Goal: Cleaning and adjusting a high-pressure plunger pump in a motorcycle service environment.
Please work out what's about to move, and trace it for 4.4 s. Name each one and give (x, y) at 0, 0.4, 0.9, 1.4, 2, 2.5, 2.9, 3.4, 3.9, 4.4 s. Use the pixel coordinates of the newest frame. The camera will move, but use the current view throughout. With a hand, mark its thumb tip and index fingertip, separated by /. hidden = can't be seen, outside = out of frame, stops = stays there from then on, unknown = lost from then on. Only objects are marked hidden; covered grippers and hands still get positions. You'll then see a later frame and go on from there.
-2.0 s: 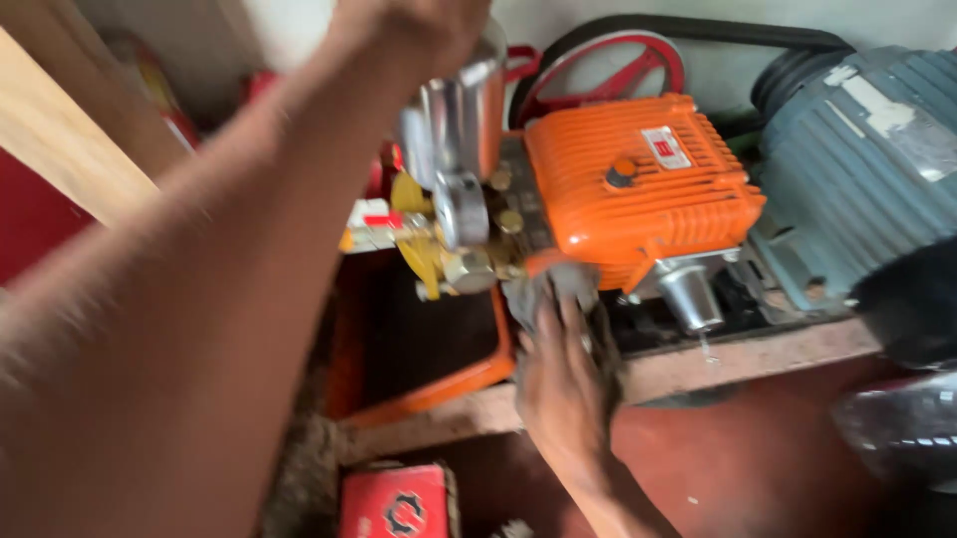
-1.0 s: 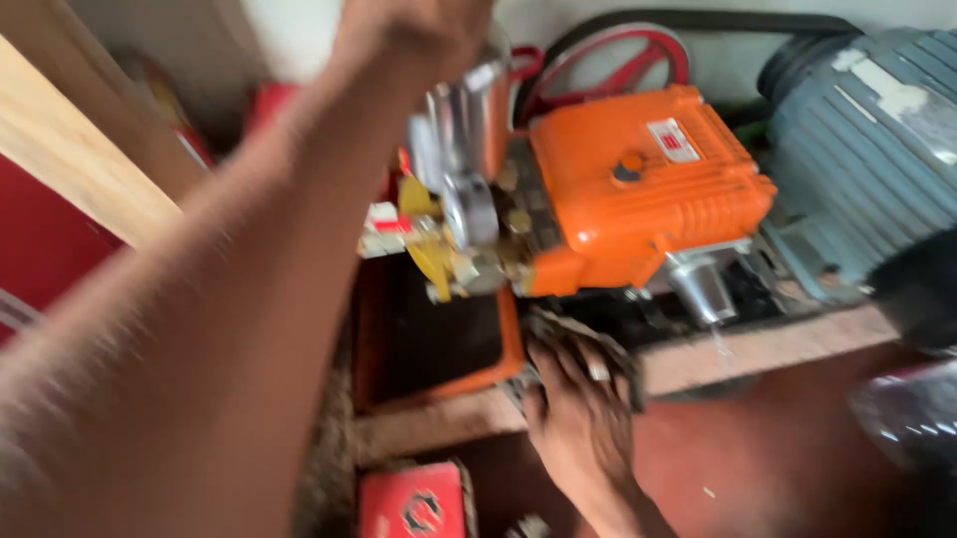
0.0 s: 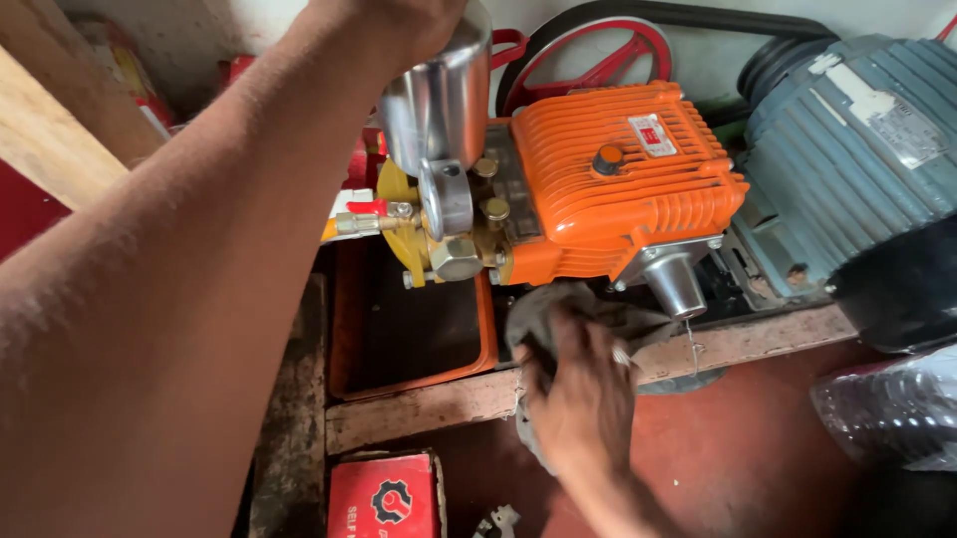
grey cleaning rag: (565, 326) (569, 376) stops
orange plastic drip tray: (413, 321) (433, 329) (422, 329) (342, 340) stops
left hand: outside/(430, 9) outside/(440, 11) outside/(450, 3) (368, 8)/(341, 9) (368, 224)/(363, 206) (371, 237)/(363, 225) (342, 261)/(343, 204) (336, 237)/(342, 215) (410, 230)/(391, 198) (490, 234)/(477, 173)
right hand: (524, 346)/(561, 300) (515, 348)/(528, 320) (510, 346)/(518, 311) (496, 345)/(537, 321) (389, 212)/(417, 163) (393, 199)/(413, 154) (382, 236)/(380, 212) (362, 206)/(352, 183) (489, 233)/(501, 215) (534, 210)/(545, 211)

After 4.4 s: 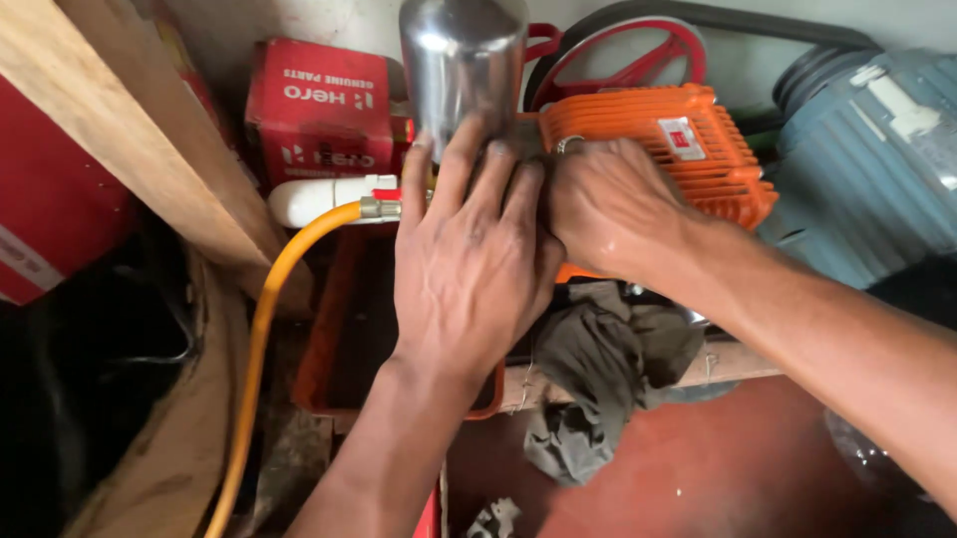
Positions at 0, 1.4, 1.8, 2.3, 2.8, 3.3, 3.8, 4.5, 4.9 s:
left hand: (539, 224)/(533, 159) (510, 221)/(515, 138) (517, 224)/(518, 150) (513, 220)/(509, 181) (513, 225)/(512, 175) (517, 223)/(521, 174) stops
right hand: (568, 204)/(579, 206) (550, 218)/(560, 210) (551, 227)/(563, 218) (554, 212)/(572, 205) (545, 205)/(552, 199) (537, 204)/(552, 197) (542, 216)/(566, 214) (533, 216)/(540, 203) (543, 220)/(540, 207)

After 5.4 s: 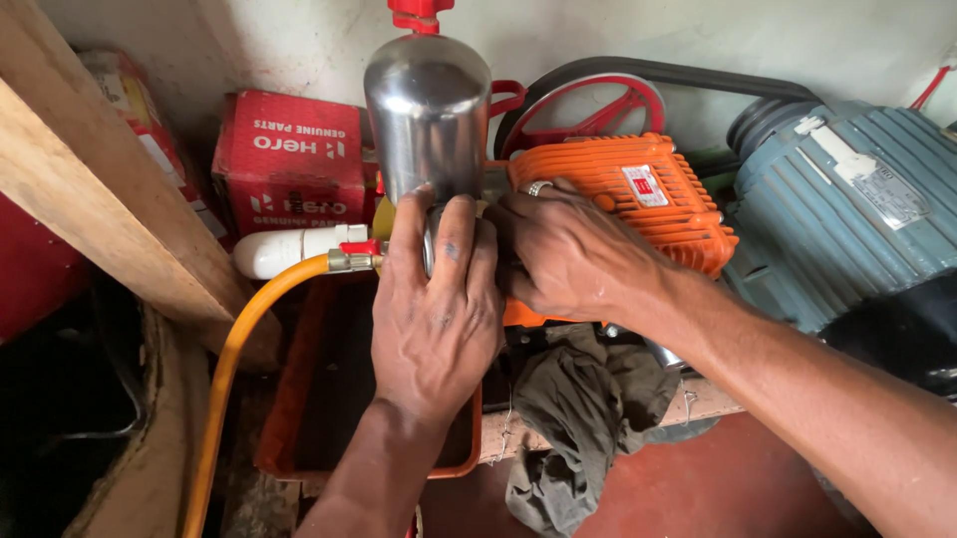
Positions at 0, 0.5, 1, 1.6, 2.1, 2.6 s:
left hand: (479, 272)/(480, 221) (480, 271)/(480, 218) (484, 271)/(476, 216) (479, 270)/(477, 218) (478, 272)/(472, 215) (486, 273)/(483, 245)

